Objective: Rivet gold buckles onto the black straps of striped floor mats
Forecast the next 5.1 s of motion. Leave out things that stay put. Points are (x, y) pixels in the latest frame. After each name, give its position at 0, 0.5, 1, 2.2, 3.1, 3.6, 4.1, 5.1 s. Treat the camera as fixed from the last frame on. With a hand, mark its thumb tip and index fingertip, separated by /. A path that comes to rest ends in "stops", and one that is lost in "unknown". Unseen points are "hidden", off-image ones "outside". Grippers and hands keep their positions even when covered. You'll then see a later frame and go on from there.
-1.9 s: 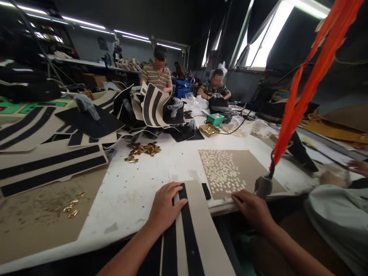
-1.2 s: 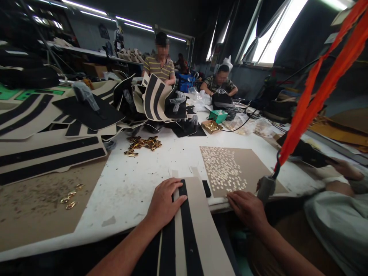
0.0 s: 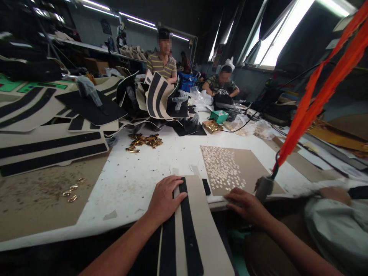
beige mat with black straps: (187, 239) (187, 240) (188, 240) (187, 240) (184, 224) (184, 223) (183, 231) (184, 234)
gray electric screwdriver with orange tether: (263, 189) (263, 189) (263, 189) (263, 189) (263, 189) (263, 189) (263, 189) (252, 172)
right hand: (229, 204)/(224, 200) (228, 198)/(226, 202) (227, 196)/(228, 202) (229, 207)/(224, 204) (185, 189)/(184, 193) (184, 187)/(185, 191) (184, 186)/(184, 189) (240, 176)/(237, 174)

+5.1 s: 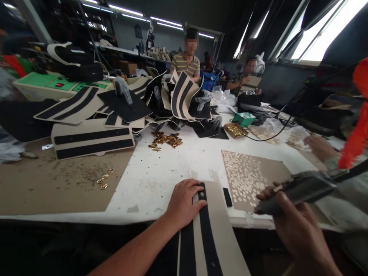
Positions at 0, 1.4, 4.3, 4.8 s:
beige mat with black straps: (202, 244) (201, 229) hidden (162, 215)
gray electric screwdriver with orange tether: (296, 192) (217, 173) (286, 219) (286, 219)
right hand: (278, 195)/(272, 191) (196, 179)/(202, 182) (113, 193)/(116, 190) (206, 186)/(204, 187)

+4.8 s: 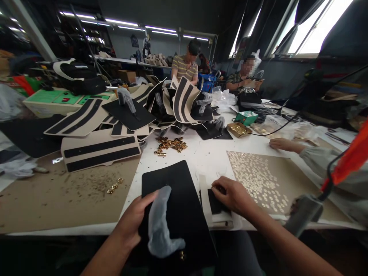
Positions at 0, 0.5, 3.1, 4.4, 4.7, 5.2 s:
beige mat with black straps: (175, 222) (178, 212) outside (221, 248) (220, 245) (219, 241)
gold buckle: (213, 186) hidden (223, 209) hidden hidden hidden
small gold backing plate: hidden hidden hidden outside (229, 274) (228, 268)
left hand: (161, 190)/(165, 192) (169, 190)/(171, 186) unknown
right hand: (216, 189)/(214, 190) (215, 201)/(211, 203) outside (220, 196)/(221, 201) stops

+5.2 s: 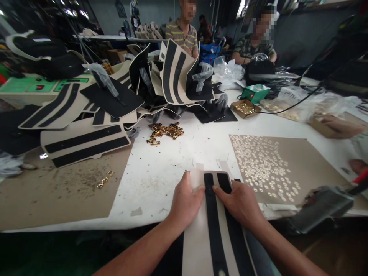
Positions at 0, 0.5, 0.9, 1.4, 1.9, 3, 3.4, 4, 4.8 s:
beige mat with black straps: (214, 238) (213, 238) (215, 229) (216, 236) (214, 239) (213, 243) (215, 245) (216, 249) (214, 245)
gray electric screwdriver with orange tether: (319, 210) (319, 210) (319, 210) (319, 210) (319, 210) (319, 210) (319, 210) (318, 209) (251, 164)
left hand: (202, 186)/(200, 178) (203, 188)/(194, 164) (210, 195)/(211, 186) (211, 197)/(210, 188) (212, 200)/(210, 190) (213, 202)/(210, 188) (214, 201)/(210, 187) (214, 200)/(211, 189) (217, 201)/(211, 188)
right hand: (216, 186)/(218, 191) (215, 185)/(219, 189) (226, 186)/(226, 181) (252, 197)/(247, 197) (253, 198)/(252, 203) (211, 189)/(212, 193) (224, 192)/(222, 190) (296, 206)/(304, 210) (218, 169)/(223, 177)

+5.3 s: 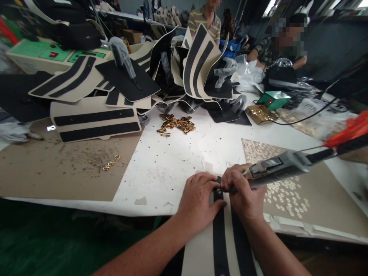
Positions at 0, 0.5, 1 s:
beige mat with black straps: (219, 242) (219, 241) (222, 222)
gray electric screwdriver with orange tether: (270, 170) (248, 171) (332, 201)
left hand: (223, 202)/(224, 190) (220, 198)/(222, 189) (217, 194)/(219, 186)
right hand: (233, 171)/(235, 182) (220, 175)/(225, 183) (306, 197)/(282, 202)

